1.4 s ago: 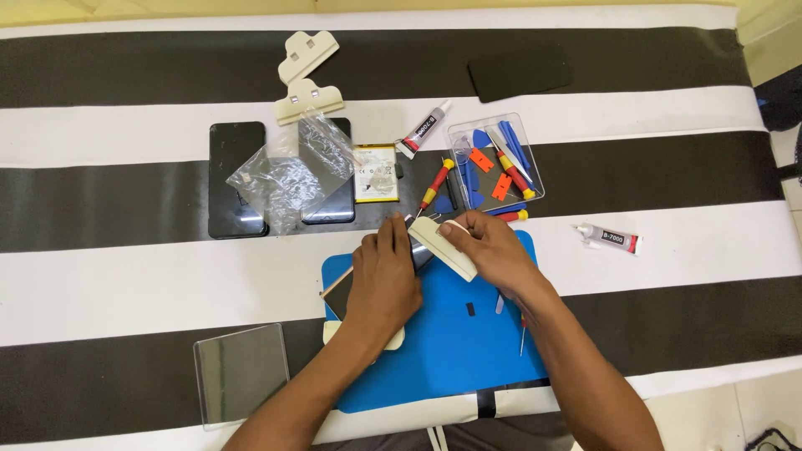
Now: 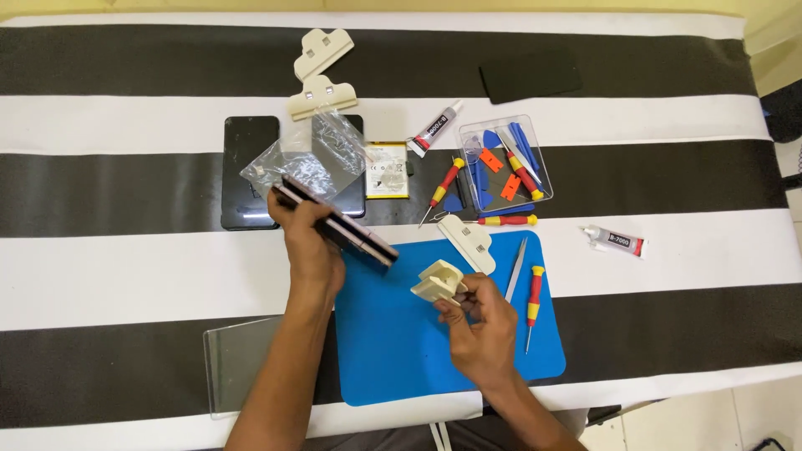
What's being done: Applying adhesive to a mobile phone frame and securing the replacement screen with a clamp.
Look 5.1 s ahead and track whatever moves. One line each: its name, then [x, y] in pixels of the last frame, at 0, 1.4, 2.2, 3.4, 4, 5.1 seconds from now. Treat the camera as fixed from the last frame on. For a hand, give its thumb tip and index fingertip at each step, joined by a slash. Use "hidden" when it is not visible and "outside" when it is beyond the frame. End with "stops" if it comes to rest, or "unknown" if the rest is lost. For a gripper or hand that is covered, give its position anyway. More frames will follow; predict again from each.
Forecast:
pink smartphone with black screen: [338, 223] [388, 216] [424, 265] [415, 240] [398, 227] [415, 276]
cream plastic clamp: [467, 242] hidden hidden hidden [469, 242] [435, 252]
cream plastic clamp: [439, 283] [458, 249] [449, 319] [455, 306] [370, 301] [359, 307]
left hand: [323, 211]/[294, 183] [372, 217]/[345, 186] [420, 263]/[402, 226] [414, 258]/[389, 217] [381, 255]/[387, 226] [390, 286]/[384, 235]
right hand: [438, 301]/[451, 286] [464, 255]/[459, 238] [431, 232]/[423, 185] [427, 246]/[415, 216] [480, 248]/[493, 224] [436, 254]/[430, 229]

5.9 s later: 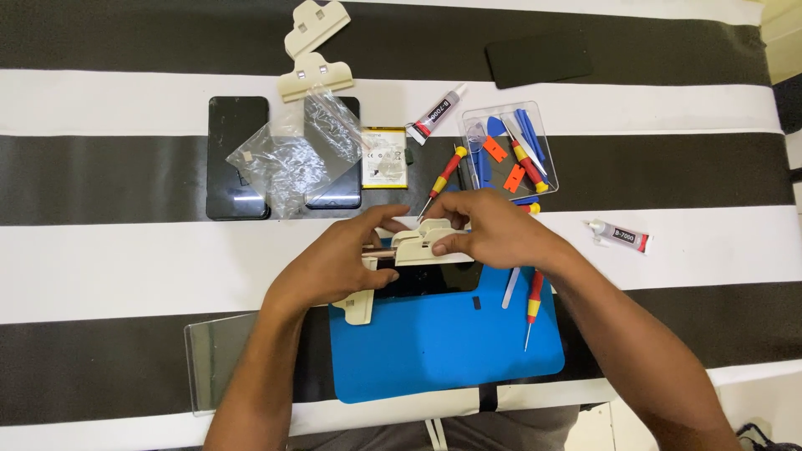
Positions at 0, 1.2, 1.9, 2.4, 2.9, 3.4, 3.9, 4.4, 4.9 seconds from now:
pink smartphone with black screen: [416, 274] [416, 273] [408, 277] [394, 267] [409, 180] [436, 201] [437, 204] [426, 217] [411, 238]
cream plastic clamp: [431, 244] [423, 245] [407, 249] [392, 237] [367, 176] [392, 204] [399, 209] [392, 225] [383, 251]
cream plastic clamp: [355, 304] [353, 302] [342, 317] [331, 309] [408, 265] [429, 280] [433, 279] [439, 282] [437, 291]
cream plastic clamp: [315, 76] [315, 76] [315, 76] [310, 74] [491, 181] [472, 215] [468, 217] [461, 229] [451, 260]
left hand: [389, 282]/[405, 210] [395, 274]/[406, 213] [395, 281]/[388, 235] [381, 277]/[378, 231] [401, 207]/[370, 178] [426, 235]/[389, 200] [437, 237]/[397, 201] [421, 230]/[400, 212] [409, 240]/[402, 212]
right hand: [429, 251]/[428, 224] [434, 251]/[412, 212] [360, 108]/[357, 76] [324, 75]/[327, 61] [487, 200]/[508, 188] [470, 217]/[478, 215] [467, 219]/[472, 209] [460, 240]/[466, 212] [460, 242]/[451, 205]

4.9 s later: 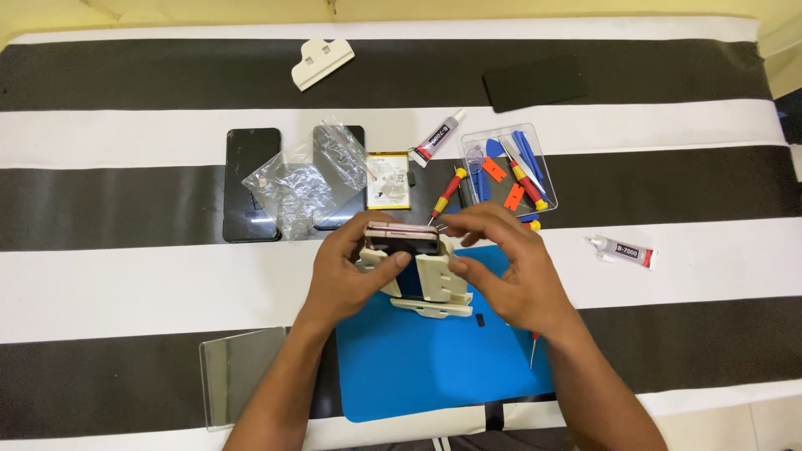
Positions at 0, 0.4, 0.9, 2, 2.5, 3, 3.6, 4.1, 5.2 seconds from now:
pink smartphone with black screen: [407, 257] [412, 256] [423, 249] stops
cream plastic clamp: [381, 269] [384, 271] [392, 268] [398, 266] stops
cream plastic clamp: [441, 277] [442, 275] [450, 261] [455, 258] [449, 261] [452, 260] [454, 259] [450, 267] [451, 255]
cream plastic clamp: [322, 63] [322, 63] [322, 63] [322, 63] [322, 63] [322, 63] [322, 63] [322, 63] [391, 128]
left hand: [405, 258]/[398, 232] [405, 257]/[407, 225] [416, 255]/[409, 213] [425, 251]/[407, 202] [417, 250]/[406, 216] [421, 257]/[408, 209] [429, 270]/[408, 224] [415, 255]/[409, 226] [420, 251]/[412, 224]
right hand: [451, 259]/[442, 224] [443, 243]/[431, 225] [454, 260]/[446, 221] [459, 253]/[453, 219] [452, 258]/[440, 225] [455, 254]/[442, 222] [457, 250]/[445, 219] [338, 107]/[336, 44] [408, 127]/[379, 88]

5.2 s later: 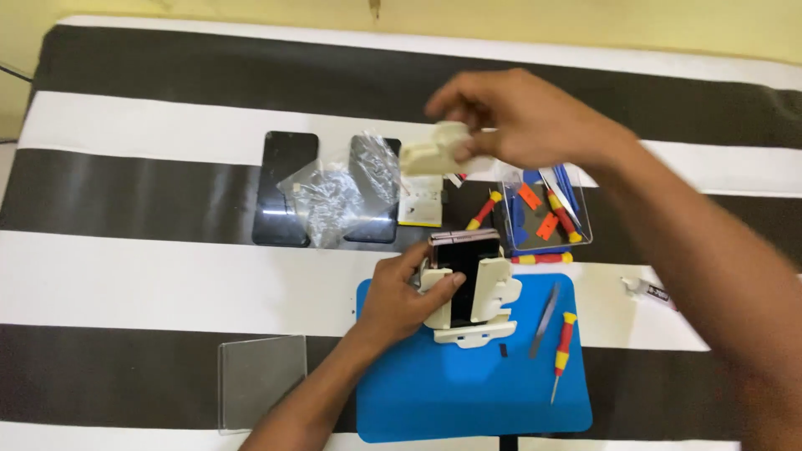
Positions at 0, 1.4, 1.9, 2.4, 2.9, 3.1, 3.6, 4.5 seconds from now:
pink smartphone with black screen: [465, 276] [474, 280] [483, 279] [456, 274] [466, 267] [469, 251] [460, 256] [451, 93]
cream plastic clamp: [435, 296] [444, 291] [456, 280] [489, 269] [496, 265] [498, 250] [489, 256] [478, 94]
cream plastic clamp: [474, 333] [477, 340] [494, 345] [459, 358] [455, 342] [457, 324] [451, 331] [436, 154]
cream plastic clamp: [495, 288] [503, 286] [513, 283] [430, 286] [436, 275] [438, 253] [431, 261] [424, 90]
cream plastic clamp: [441, 150] [477, 220] [475, 205] [424, 206] [446, 194] [451, 175] [442, 185] [447, 37]
left hand: [459, 278]/[450, 248] [460, 255]/[450, 240] [450, 251]/[401, 208] [395, 230]/[448, 206] [414, 235]/[430, 265] [435, 229]/[425, 199] [447, 257]/[437, 213] [402, 133]/[394, 114]
right hand: [458, 151]/[433, 110] [537, 252]/[533, 217] [481, 298]/[491, 273] [473, 308]/[501, 257] [479, 270]/[472, 231] [478, 254]/[474, 223] [473, 260]/[471, 228] [463, 93]/[465, 99]

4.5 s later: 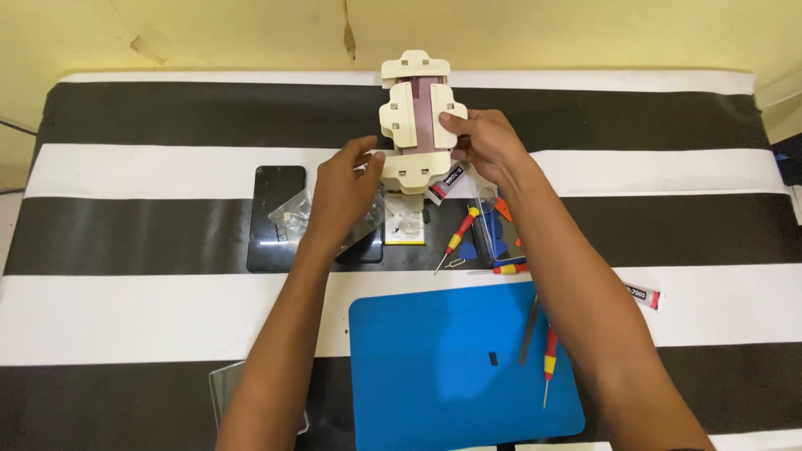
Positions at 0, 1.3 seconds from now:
left hand: [382, 155]/[373, 138] [287, 186]/[293, 157]
right hand: [435, 114]/[439, 120] [527, 164]/[525, 140]

